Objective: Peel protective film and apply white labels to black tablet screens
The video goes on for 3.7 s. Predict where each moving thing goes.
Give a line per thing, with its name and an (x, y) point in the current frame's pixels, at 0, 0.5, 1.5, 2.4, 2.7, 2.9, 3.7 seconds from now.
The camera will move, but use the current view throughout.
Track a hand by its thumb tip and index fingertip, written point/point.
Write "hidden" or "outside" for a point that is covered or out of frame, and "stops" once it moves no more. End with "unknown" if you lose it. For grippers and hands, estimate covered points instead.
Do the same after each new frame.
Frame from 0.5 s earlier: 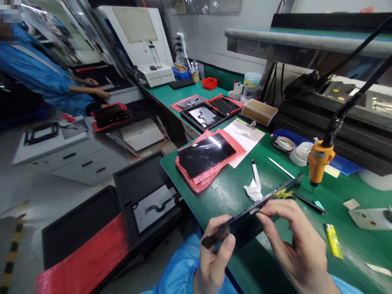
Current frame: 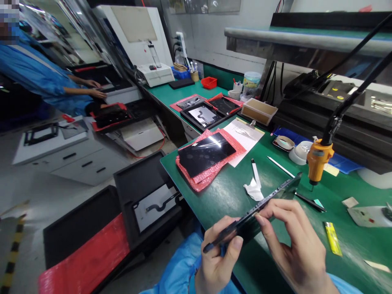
black tablet screen: (252, 217) (238, 211) (222, 190) stops
small white label: (267, 215) (284, 224) (289, 193) stops
left hand: (235, 238)/(235, 221) (215, 216)/(208, 213) (202, 187)/(196, 181) stops
right hand: (263, 214)/(259, 218) (290, 219)/(290, 229) (283, 193)/(289, 195) (286, 195)/(288, 191) stops

